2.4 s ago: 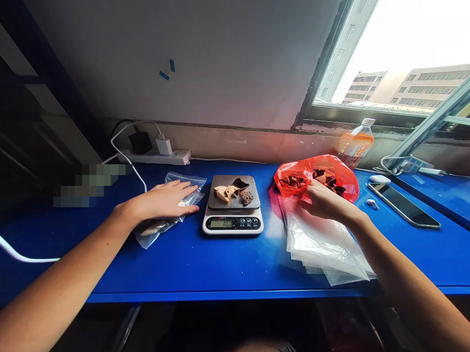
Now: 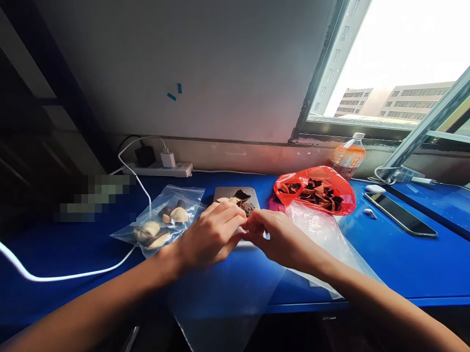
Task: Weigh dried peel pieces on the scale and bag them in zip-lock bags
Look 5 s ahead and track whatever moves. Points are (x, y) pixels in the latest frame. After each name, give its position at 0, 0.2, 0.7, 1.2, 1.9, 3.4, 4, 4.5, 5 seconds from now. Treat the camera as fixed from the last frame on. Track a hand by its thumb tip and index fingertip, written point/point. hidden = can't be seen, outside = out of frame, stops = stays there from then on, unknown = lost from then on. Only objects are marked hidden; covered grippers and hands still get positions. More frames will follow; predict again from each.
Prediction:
clear zip-lock bag: (224, 288) (225, 287) (218, 287) (217, 291) (218, 286) (216, 279) (221, 271) (218, 267) (218, 271)
left hand: (242, 229)/(246, 229) (241, 230)/(245, 232) (242, 228)/(242, 233) (243, 233)/(243, 239) (240, 231)/(245, 238) (240, 231)/(244, 239) (243, 235)/(245, 237) (249, 233)/(237, 227) (246, 235)/(240, 231)
right hand: (248, 233)/(255, 240) (241, 237)/(251, 238) (248, 238)/(253, 231) (248, 243)/(250, 235) (244, 229)/(255, 228) (243, 231)/(253, 239) (244, 226)/(254, 241) (241, 233)/(248, 243) (245, 237)/(248, 244)

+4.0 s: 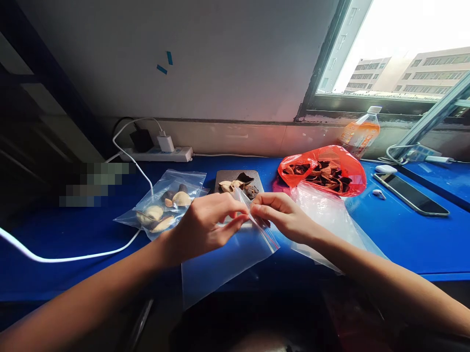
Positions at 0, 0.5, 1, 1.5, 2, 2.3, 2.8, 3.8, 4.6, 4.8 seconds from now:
clear zip-lock bag: (224, 252) (221, 248) (221, 252) (221, 255) (221, 256) (219, 257) (216, 256) (220, 250) (225, 233) (227, 220)
left hand: (245, 217)/(248, 219) (251, 215)/(239, 209) (249, 217)/(242, 213) (247, 220)/(243, 216) (247, 219)/(255, 217) (248, 221)/(258, 220) (249, 221)/(259, 220) (241, 223)/(240, 219) (237, 218)/(238, 212) (251, 236)/(254, 203)
right hand: (247, 208)/(257, 223) (243, 215)/(251, 225) (248, 219)/(251, 226) (248, 222)/(249, 227) (249, 223)/(252, 228) (248, 219)/(253, 231) (245, 221)/(250, 231) (250, 226)/(259, 232) (241, 229)/(238, 206) (240, 242)/(239, 195)

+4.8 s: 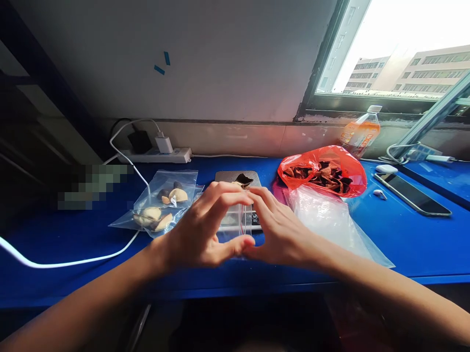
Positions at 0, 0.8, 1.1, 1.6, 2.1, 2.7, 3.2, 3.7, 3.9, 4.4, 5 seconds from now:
clear zip-lock bag: (226, 223) (181, 180) (185, 180) (186, 186) (186, 187) (189, 189) (189, 191) (193, 186) (200, 188) (199, 192) (195, 191)
bunch of dried peel pieces: (241, 180) (241, 180) (226, 187) (230, 184) (239, 169) (234, 185) (234, 186) (249, 146) (229, 147) (188, 155) (167, 215)
left hand: (250, 239)/(253, 206) (185, 181)/(163, 121) (185, 181)/(162, 122) (186, 179)/(174, 132) (187, 179)/(173, 131) (193, 180)/(181, 135) (195, 182)/(183, 136) (214, 205)/(190, 142) (219, 208)/(192, 143) (222, 207)/(198, 147) (218, 195)/(186, 143)
right hand: (239, 245)/(238, 197) (230, 204)/(233, 170) (219, 199)/(223, 185) (226, 188)/(229, 185) (233, 174)/(234, 169) (230, 193)/(234, 185) (230, 192)/(237, 188) (241, 156)/(250, 154) (223, 165)/(234, 160) (196, 178)/(213, 175) (192, 166)/(193, 168)

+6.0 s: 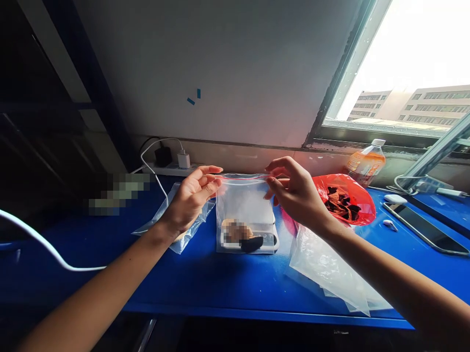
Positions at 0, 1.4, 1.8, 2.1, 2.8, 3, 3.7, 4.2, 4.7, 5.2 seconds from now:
clear zip-lock bag: (245, 213) (246, 223) (245, 221) (236, 209) (179, 184) (193, 207) stops
bunch of dried peel pieces: (241, 235) (243, 244) (243, 239) (232, 230) (177, 208) (184, 207) hidden hidden hidden hidden
left hand: (223, 180)/(220, 171) (233, 191)/(216, 176) (227, 187)/(215, 184) (213, 182)/(200, 184) (162, 134)/(158, 133) (188, 154)/(178, 149) (212, 204)/(208, 193) stops
right hand: (266, 181)/(268, 174) (236, 193)/(218, 171) (243, 187)/(227, 166) (259, 178)/(246, 165) (352, 177)/(344, 177) (337, 189)/(330, 189) (327, 189)/(326, 194) (330, 185)/(330, 184) (333, 189)/(327, 186) (341, 194)/(329, 189)

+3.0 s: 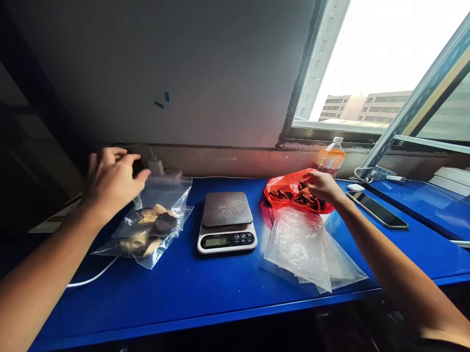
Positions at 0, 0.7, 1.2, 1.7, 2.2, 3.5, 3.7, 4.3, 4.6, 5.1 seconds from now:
left hand: (156, 162)/(145, 157) (189, 212)/(185, 200) (190, 213)/(185, 201) (190, 214)/(185, 202) (190, 214)/(186, 202) (190, 216)/(186, 203) stops

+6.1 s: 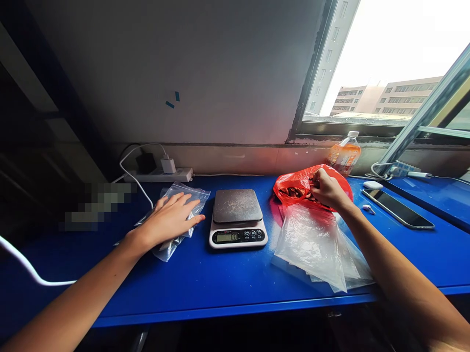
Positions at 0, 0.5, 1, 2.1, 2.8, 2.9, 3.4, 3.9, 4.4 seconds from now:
left hand: (202, 214)/(199, 201) (201, 214)/(199, 201) (201, 213)/(199, 201) (202, 213)/(200, 200) (206, 219)/(205, 204) (206, 219)/(206, 204) (206, 219)/(206, 202) (207, 219)/(206, 203) (208, 223)/(208, 205)
right hand: (314, 189)/(314, 183) (316, 191)/(319, 183) (318, 191)/(318, 183) (313, 189)/(307, 191) (315, 184)/(311, 179) (319, 184)/(313, 178) stops

